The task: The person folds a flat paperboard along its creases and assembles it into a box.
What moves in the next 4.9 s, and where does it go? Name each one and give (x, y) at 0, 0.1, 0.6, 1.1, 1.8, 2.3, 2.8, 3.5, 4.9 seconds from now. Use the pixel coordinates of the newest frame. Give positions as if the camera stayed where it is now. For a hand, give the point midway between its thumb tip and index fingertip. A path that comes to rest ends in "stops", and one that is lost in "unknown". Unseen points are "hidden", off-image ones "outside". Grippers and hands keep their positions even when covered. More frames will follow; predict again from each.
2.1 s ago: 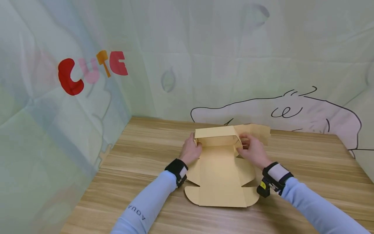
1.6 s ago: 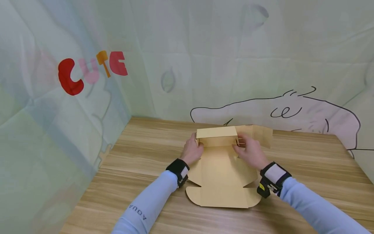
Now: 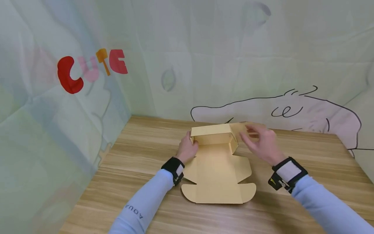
right hand: (247, 131) (252, 125) (260, 122) (253, 130) (248, 137) (241, 132) (242, 142) (239, 144) (239, 137)

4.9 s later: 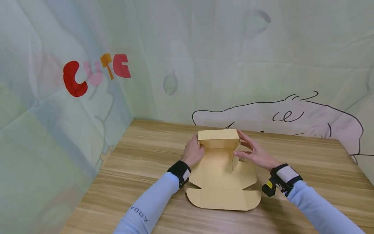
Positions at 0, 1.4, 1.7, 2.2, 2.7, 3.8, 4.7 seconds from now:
brown paperboard box: (220, 167) (224, 170) (224, 170) (225, 171) (226, 172) (223, 174) (225, 178)
left hand: (205, 139) (210, 142) (210, 142) (211, 143) stops
right hand: (240, 141) (239, 141) (238, 142) (242, 142) (244, 141) (239, 148) (244, 153)

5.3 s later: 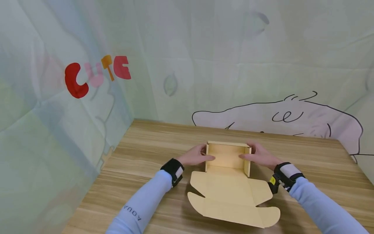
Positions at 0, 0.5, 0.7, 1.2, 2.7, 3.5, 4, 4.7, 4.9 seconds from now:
brown paperboard box: (228, 180) (225, 181) (224, 183) (223, 185) (214, 152) (216, 147) (219, 148) (224, 150) (222, 150)
left hand: (215, 152) (213, 151) (214, 152) (216, 153) (203, 141) unknown
right hand: (246, 150) (240, 150) (239, 152) (239, 156) (245, 147) (243, 152) (246, 156) (243, 162) (242, 162)

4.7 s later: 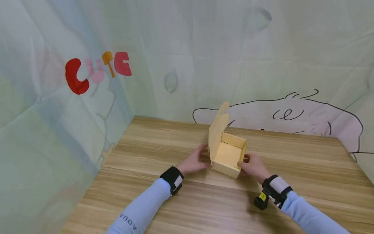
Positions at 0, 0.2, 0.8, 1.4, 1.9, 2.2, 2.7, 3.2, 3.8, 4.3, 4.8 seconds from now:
left hand: (216, 154) (217, 156) (217, 155) (209, 148) (206, 143) (206, 142) (208, 145) (207, 145) (202, 127) (204, 125) (205, 125)
right hand: (244, 160) (242, 160) (245, 139) (246, 147) (242, 157) (244, 154) (243, 150) (243, 150) (254, 133) (251, 130) (251, 131)

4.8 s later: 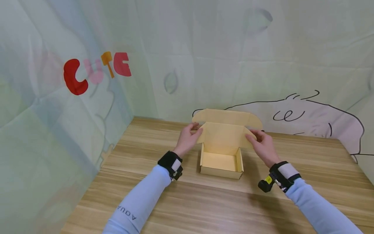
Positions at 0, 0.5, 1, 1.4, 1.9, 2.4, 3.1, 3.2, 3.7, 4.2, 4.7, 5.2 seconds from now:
brown paperboard box: (223, 146) (223, 145) (223, 145) (223, 145) (223, 147) (223, 150) (222, 155) (222, 157) stops
left hand: (205, 126) (209, 127) (213, 129) (213, 129) (212, 130) (210, 134) (209, 139) (209, 140) (210, 146) (209, 150) (209, 154) (198, 149)
right hand: (251, 132) (248, 132) (242, 133) (242, 132) (245, 133) (244, 139) (247, 143) (247, 144) (244, 148) (244, 154) (243, 159) (250, 156)

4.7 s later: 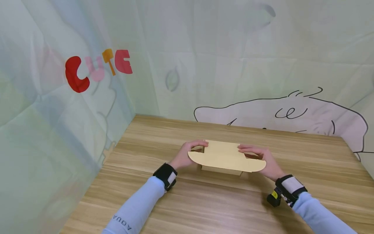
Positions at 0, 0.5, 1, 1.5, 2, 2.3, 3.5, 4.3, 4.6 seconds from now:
left hand: (210, 152) (199, 147) (203, 137) (210, 141) (211, 145) (211, 147) (211, 144) (212, 146) (214, 152)
right hand: (245, 157) (251, 154) (251, 142) (244, 146) (244, 148) (242, 149) (240, 147) (237, 150) (235, 154)

